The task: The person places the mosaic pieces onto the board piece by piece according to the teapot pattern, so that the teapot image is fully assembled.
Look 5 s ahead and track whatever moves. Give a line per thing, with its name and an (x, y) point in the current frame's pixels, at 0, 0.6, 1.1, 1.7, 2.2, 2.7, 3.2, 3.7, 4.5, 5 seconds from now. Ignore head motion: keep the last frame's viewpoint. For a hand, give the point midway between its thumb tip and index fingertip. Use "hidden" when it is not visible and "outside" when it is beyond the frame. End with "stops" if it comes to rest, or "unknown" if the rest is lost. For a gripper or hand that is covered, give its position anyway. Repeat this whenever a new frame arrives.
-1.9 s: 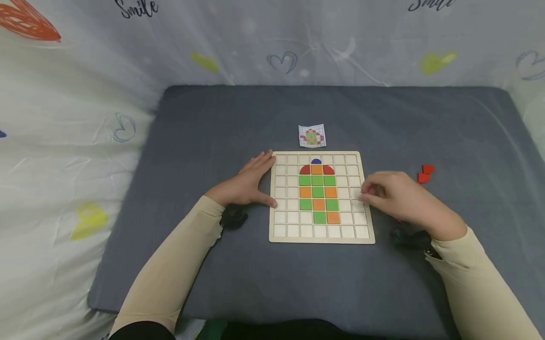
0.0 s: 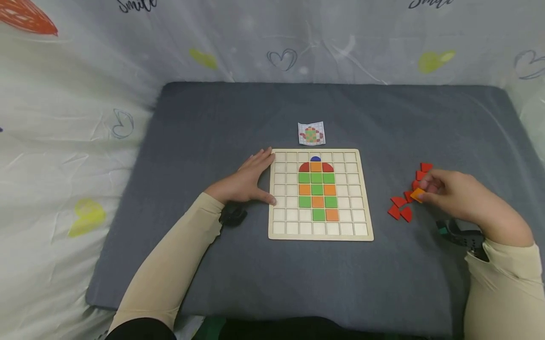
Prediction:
orange square tile: (417, 195) (360, 184) (317, 197) (305, 215) stops
red quarter-circle tile: (408, 196) (408, 196) (408, 196) (408, 196) (408, 196) (408, 196) (408, 196) (400, 188) (392, 177) (355, 174)
right hand: (417, 195) (360, 186) (318, 200) (305, 214) (307, 214) (345, 178) (390, 174) (402, 190) (383, 182) (348, 177)

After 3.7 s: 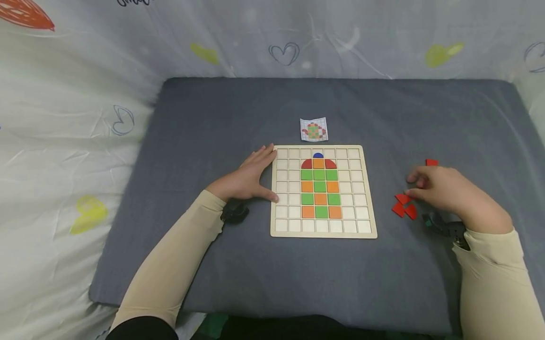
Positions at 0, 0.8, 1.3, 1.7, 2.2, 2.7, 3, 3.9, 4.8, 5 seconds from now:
red quarter-circle tile: (407, 186) (397, 175) (359, 171) (347, 174) stops
red quarter-circle tile: (399, 210) (399, 210) (399, 210) (399, 210) (399, 210) (399, 210) (399, 210) (394, 206) (372, 188) (363, 187)
right hand: (407, 188) (387, 180) (351, 175) (341, 176) (339, 178) (351, 180) (372, 192) (388, 208) (367, 191) (359, 190)

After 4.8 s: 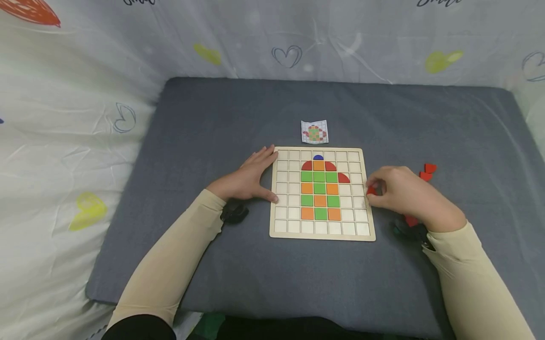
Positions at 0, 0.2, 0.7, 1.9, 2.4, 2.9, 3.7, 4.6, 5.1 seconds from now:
red quarter-circle tile: (371, 191) (362, 189) (356, 190) stops
red quarter-circle tile: hidden hidden hidden (406, 213) (398, 209) (384, 204) (359, 202) stops
right hand: (366, 194) (358, 192) (353, 192) (404, 215) (397, 213) (381, 208) (358, 208) (356, 210) (365, 207)

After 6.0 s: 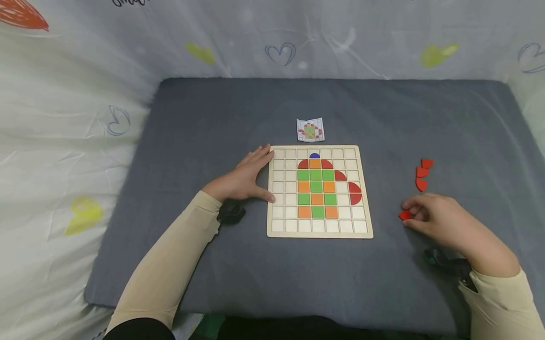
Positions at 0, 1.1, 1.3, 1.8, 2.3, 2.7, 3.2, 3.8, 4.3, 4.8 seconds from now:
red quarter-circle tile: (405, 216) (346, 211) stops
red quarter-circle tile: (421, 184) (421, 184) (421, 184) (421, 184) (421, 184) (421, 184) (420, 182) (419, 181) (406, 180) (357, 175)
right hand: (401, 218) (345, 219) (341, 223) (343, 222) (343, 223) (347, 220) (393, 185) (415, 184) (404, 182) (357, 175)

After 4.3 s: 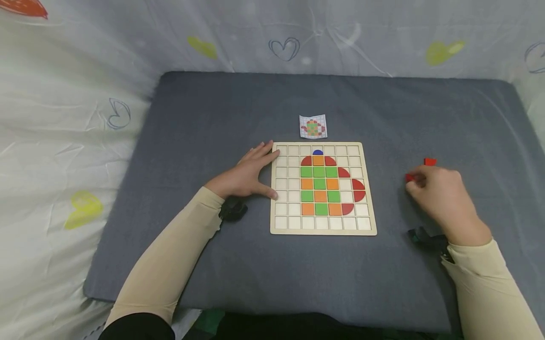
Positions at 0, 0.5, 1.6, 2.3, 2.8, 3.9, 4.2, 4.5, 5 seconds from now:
red quarter-circle tile: (410, 178) (361, 172) (293, 183) stops
red quarter-circle tile: (425, 170) (425, 170) (425, 170) (425, 170) (425, 170) (424, 169) (423, 170) (423, 170) (414, 175)
right hand: (408, 180) (361, 173) (292, 183) (291, 187) (298, 184) (418, 164) (416, 169) (417, 170) (407, 179)

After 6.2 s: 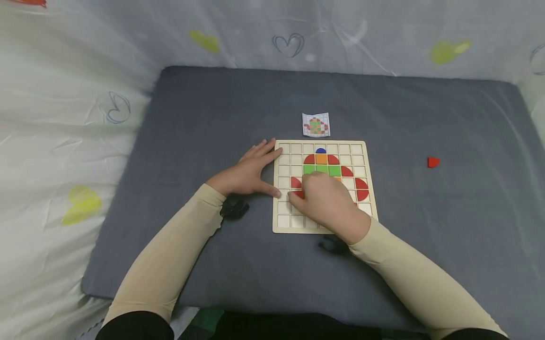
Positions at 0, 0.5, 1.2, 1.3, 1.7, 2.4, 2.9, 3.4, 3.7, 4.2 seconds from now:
red quarter-circle tile: (433, 162) (433, 162) (433, 162) (433, 162) (433, 162) (434, 162) (434, 162) (422, 160) (402, 160) (351, 153)
right hand: (299, 198) (294, 197) (295, 198) (295, 198) (298, 196) (389, 153) (432, 160) (418, 162) (398, 162) (350, 158)

